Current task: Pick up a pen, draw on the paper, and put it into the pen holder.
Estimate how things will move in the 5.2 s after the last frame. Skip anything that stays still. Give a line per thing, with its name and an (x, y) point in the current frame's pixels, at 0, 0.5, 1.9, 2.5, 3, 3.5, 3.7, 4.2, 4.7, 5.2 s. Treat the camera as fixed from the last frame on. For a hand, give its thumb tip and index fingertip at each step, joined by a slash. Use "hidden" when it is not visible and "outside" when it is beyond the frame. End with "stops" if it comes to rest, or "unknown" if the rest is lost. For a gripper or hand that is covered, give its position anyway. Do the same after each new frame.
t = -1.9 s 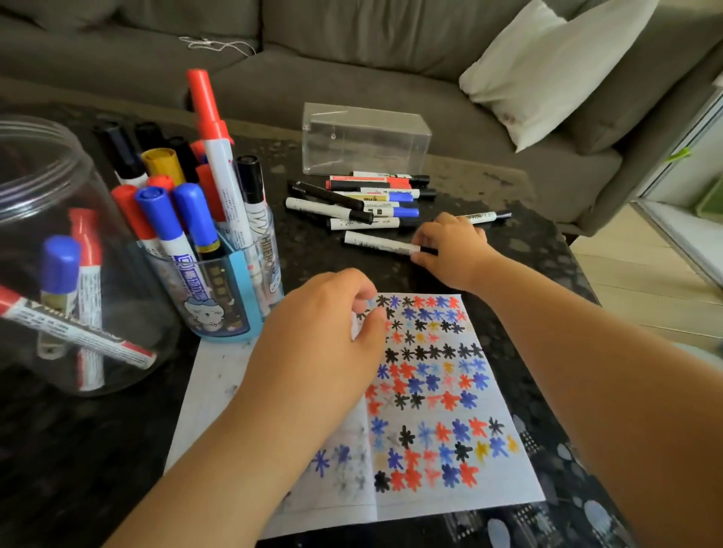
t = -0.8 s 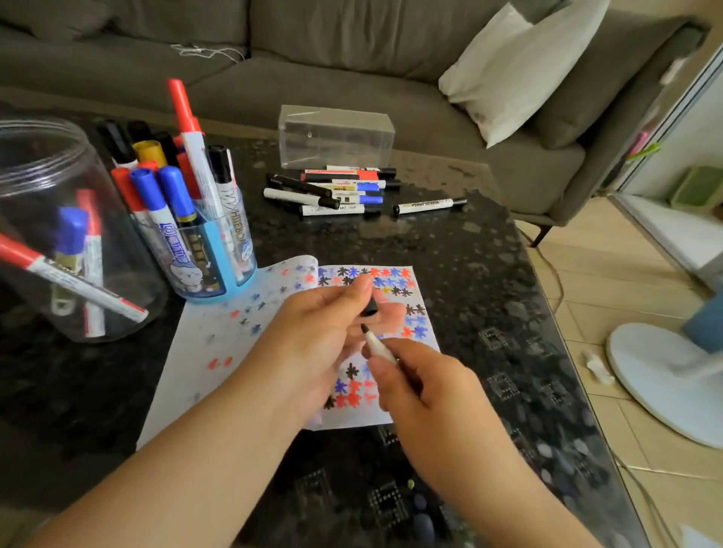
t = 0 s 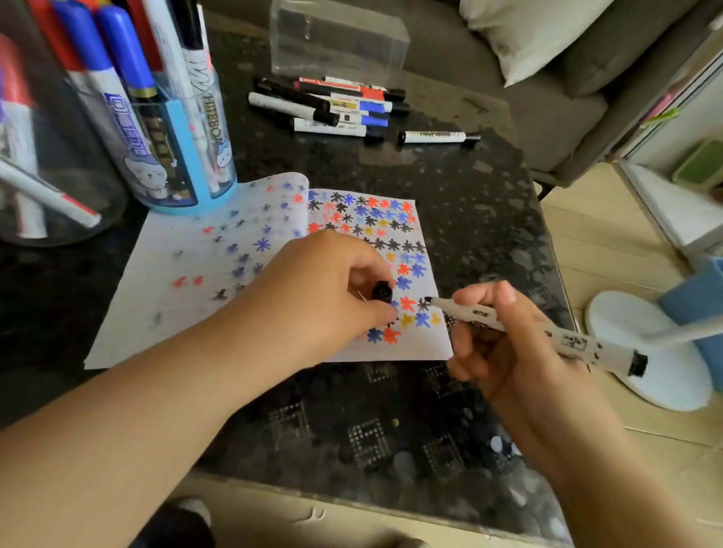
white marker with black cap: (535, 332) (511, 346) (532, 336) (507, 299) (504, 283) (307, 279) (249, 274) outside (57, 168) (57, 168)
left hand: (410, 313)/(412, 288) (397, 325)/(404, 301) (380, 312)/(389, 282) (384, 294)/(406, 262) (416, 288)/(441, 289) (248, 208)/(256, 198) (140, 181)/(148, 179) outside (110, 111)/(99, 87) (314, 131)/(313, 125)
right hand: (498, 285)/(451, 301) (424, 320)/(442, 344) (450, 289)/(462, 317) (470, 245)/(487, 293) (465, 238)/(491, 292) (335, 266)/(328, 222) (103, 250)/(35, 165) unknown

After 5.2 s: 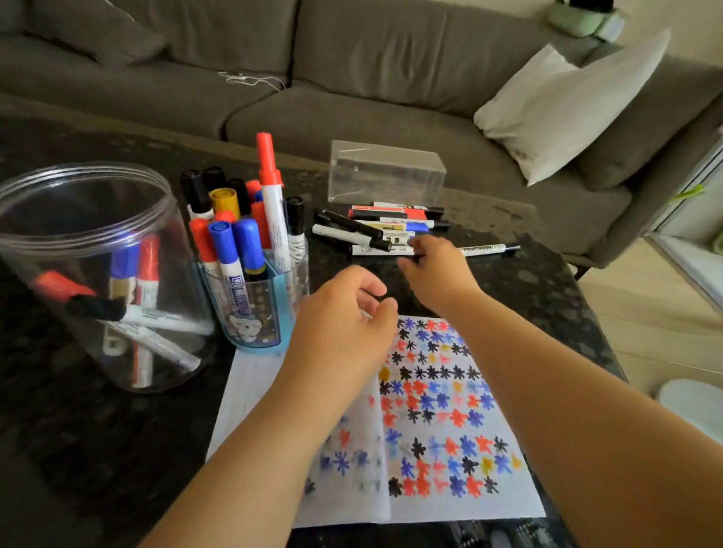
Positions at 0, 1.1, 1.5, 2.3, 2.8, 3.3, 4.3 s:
white marker with black cap: (350, 237) outside outside (685, 526) (616, 506) (619, 505) (676, 488)
left hand: (392, 291)/(391, 286) (559, 430)/(602, 457) (587, 432)/(639, 471) (507, 446)/(488, 418) (499, 470)/(494, 449) (497, 473)/(493, 456) (487, 417)/(493, 403)
right hand: (398, 254)/(411, 237) (574, 474)/(534, 504) (580, 434)/(547, 472) (613, 488)/(582, 460) (521, 473)/(515, 482) (531, 479)/(557, 507) (614, 449)/(587, 468)

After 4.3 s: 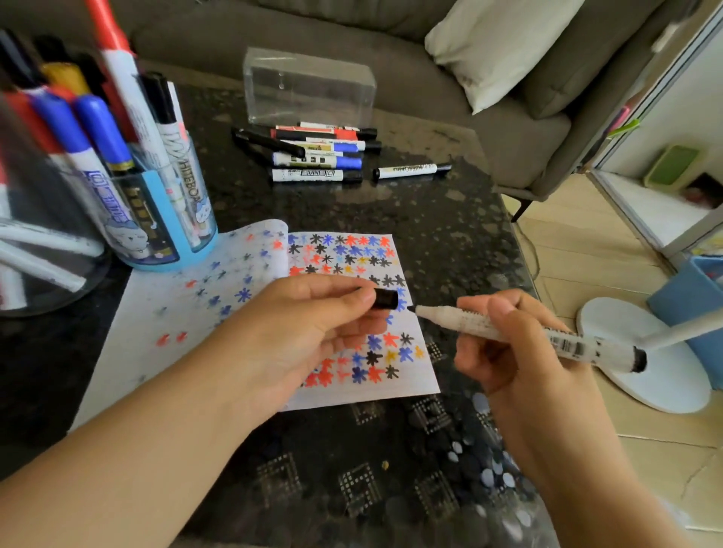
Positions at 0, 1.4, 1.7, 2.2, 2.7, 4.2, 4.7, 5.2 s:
white marker with black cap: (531, 338) (362, 334) outside hidden hidden hidden hidden hidden
white whiteboard marker with black cap: (316, 176) (316, 176) (316, 176) (316, 176) (316, 176) (329, 188) (429, 367) (414, 386)
left hand: (376, 302)/(386, 290) (260, 236)/(281, 224) unknown
right hand: (475, 306)/(454, 328) (456, 351)/(352, 334) outside unknown

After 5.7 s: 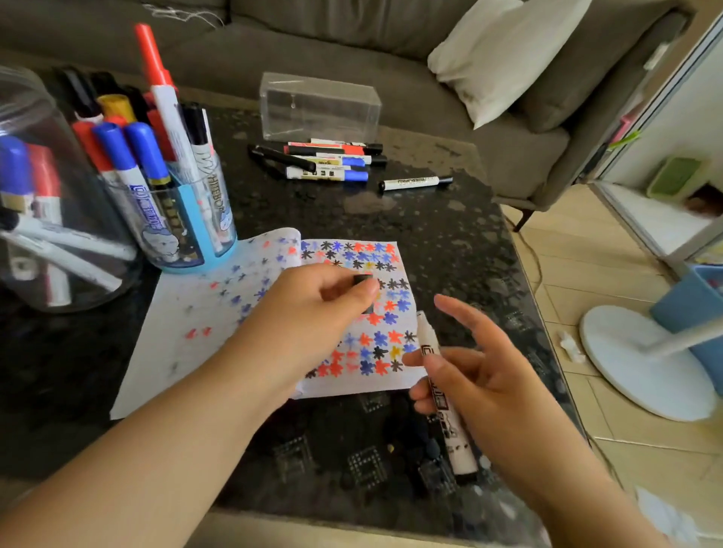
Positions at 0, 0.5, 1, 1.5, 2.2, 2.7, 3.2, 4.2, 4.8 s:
white whiteboard marker with black cap: (445, 398) (499, 363) (487, 373) (494, 375) (514, 362) (528, 335) (509, 327) (122, 264) outside
left hand: (380, 273)/(383, 285) (395, 343)/(392, 326) (399, 350)/(397, 337) (400, 349)/(396, 337) (391, 345)/(391, 327) (391, 319)/(406, 306) (407, 329)/(419, 326) (29, 198)/(16, 174) outside
right hand: (421, 355)/(421, 307) (461, 321)/(421, 346) (415, 355)/(426, 372) (416, 357)/(430, 379) (437, 332)/(444, 347) (477, 307)/(486, 339) (461, 296)/(490, 339) (22, 235)/(4, 215) outside

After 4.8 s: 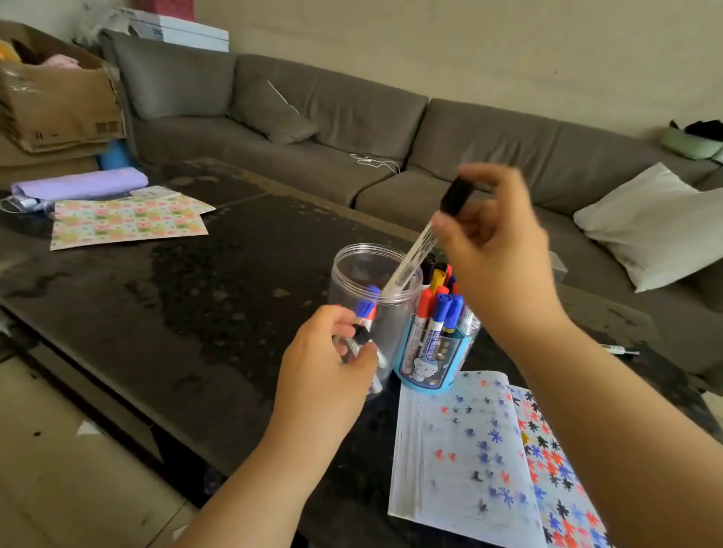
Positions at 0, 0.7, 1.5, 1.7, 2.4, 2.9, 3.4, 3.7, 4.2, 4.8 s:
white whiteboard marker with black cap: (427, 238) (380, 354) stops
white marker with black cap and red logo: (616, 350) (616, 350) (587, 366) (621, 402) (652, 523) outside (655, 497) outside outside outside
left hand: (372, 340)/(364, 313) (509, 388)/(516, 390) (585, 398)/(588, 397) (584, 395)/(587, 397) (682, 505)/(673, 500) (700, 481)/(683, 508) (641, 461)/(668, 476) (664, 451)/(697, 474) (603, 410)/(619, 433) (653, 534)/(648, 516)
right hand: (436, 215)/(456, 174) (555, 393)/(545, 385) (593, 369)/(578, 355) (612, 411)/(598, 391) (690, 496)/(639, 473) (706, 491)/(685, 519) (643, 479)/(631, 516) (704, 495)/(662, 519) (664, 509)/(630, 540) outside

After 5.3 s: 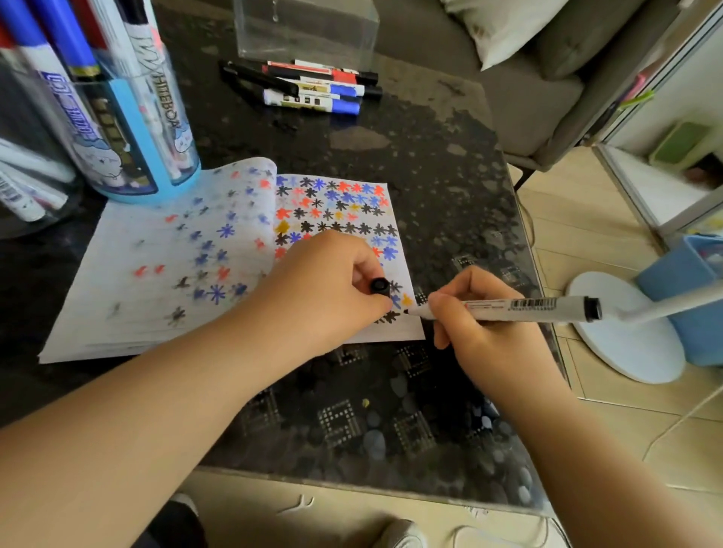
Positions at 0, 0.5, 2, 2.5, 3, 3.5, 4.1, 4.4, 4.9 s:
white marker with black cap and red logo: (505, 310) (502, 314) (493, 236) (454, 213) (161, 216) outside outside stops
left hand: (400, 300)/(394, 289) (399, 301)/(395, 296) (342, 219)/(361, 216) (316, 213)/(328, 213) outside/(22, 75) outside outside (162, 113)/(163, 112) (260, 97)/(266, 102)
right hand: (430, 293)/(437, 317) (428, 296)/(436, 320) (430, 188)/(437, 227) (365, 152)/(388, 217) (59, 210)/outside unknown

